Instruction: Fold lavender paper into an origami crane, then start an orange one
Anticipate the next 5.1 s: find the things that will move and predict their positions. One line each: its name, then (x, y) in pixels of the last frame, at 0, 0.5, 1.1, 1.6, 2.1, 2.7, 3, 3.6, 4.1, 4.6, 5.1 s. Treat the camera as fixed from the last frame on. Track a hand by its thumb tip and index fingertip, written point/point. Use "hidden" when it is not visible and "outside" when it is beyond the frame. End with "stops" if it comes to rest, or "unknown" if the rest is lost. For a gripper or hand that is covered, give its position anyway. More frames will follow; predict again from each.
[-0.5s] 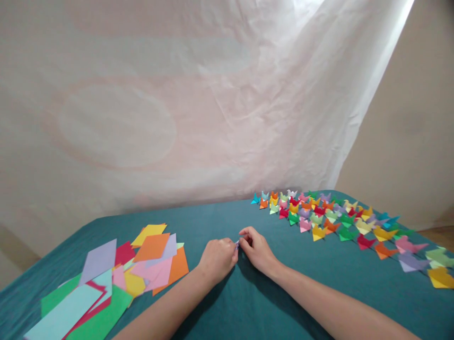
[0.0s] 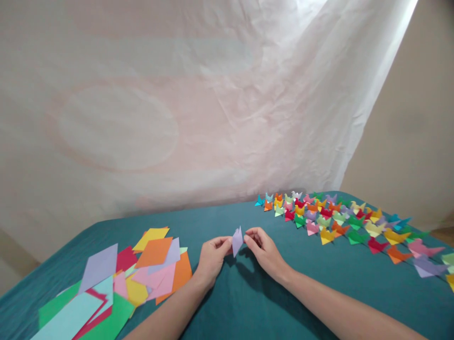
lavender origami crane: (237, 242) (243, 245) (241, 253) stops
left hand: (232, 238)/(237, 241) (234, 253)/(235, 235) (236, 254)/(239, 255) (239, 256)/(238, 260) (240, 262)/(241, 263) (238, 254)/(239, 260) (238, 254)/(237, 256) (239, 256)/(237, 253) (239, 256)/(237, 252) (238, 257)/(238, 250) (241, 258)/(245, 256)
right hand: (247, 238)/(246, 236) (246, 242)/(248, 238) (245, 247)/(243, 250) (248, 258)/(244, 260) (247, 258)/(246, 261) (244, 254)/(248, 258) (245, 254)/(246, 257) stops

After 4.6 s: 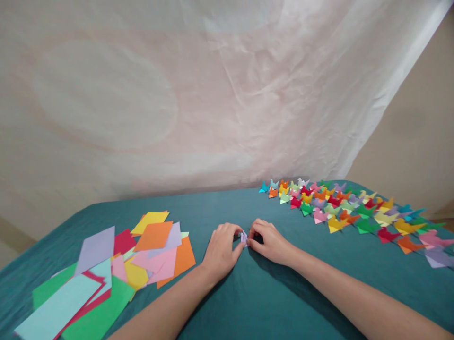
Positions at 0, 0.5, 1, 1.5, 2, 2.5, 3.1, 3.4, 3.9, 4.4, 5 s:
left hand: (243, 243)/(243, 236) (247, 245)/(251, 243) (243, 254)/(253, 246) (243, 254)/(250, 243) (240, 254)/(247, 242) (238, 254)/(246, 241) (239, 252)/(247, 244) (238, 257)/(244, 249) (244, 254)/(244, 255) (237, 246)/(241, 244) (245, 245)/(242, 235)
right hand: (251, 240)/(251, 241) (250, 241)/(251, 241) (250, 240)/(252, 240) (263, 251)/(249, 250) (263, 253)/(249, 248) (269, 251)/(248, 248) (262, 247)/(245, 242) (258, 247)/(245, 242) (255, 240)/(248, 241) (248, 244)/(251, 239) (248, 241)/(249, 236)

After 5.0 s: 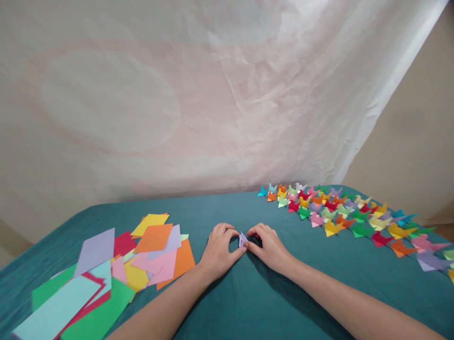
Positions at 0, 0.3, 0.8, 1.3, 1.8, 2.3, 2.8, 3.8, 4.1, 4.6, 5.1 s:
left hand: (244, 247)/(241, 237) (243, 249)/(243, 237) (240, 246)/(242, 231) (240, 243)/(242, 233) (238, 237)/(240, 240) (239, 240)/(240, 243) (240, 244)/(244, 245) (241, 245)/(243, 247) (243, 244)/(246, 248) stops
right hand: (247, 243)/(248, 239) (246, 244)/(248, 242) (245, 244)/(247, 246) (247, 241)/(250, 246) (249, 236)/(248, 235) (245, 246)/(245, 245) (245, 255)/(246, 243) (246, 240)/(245, 241) stops

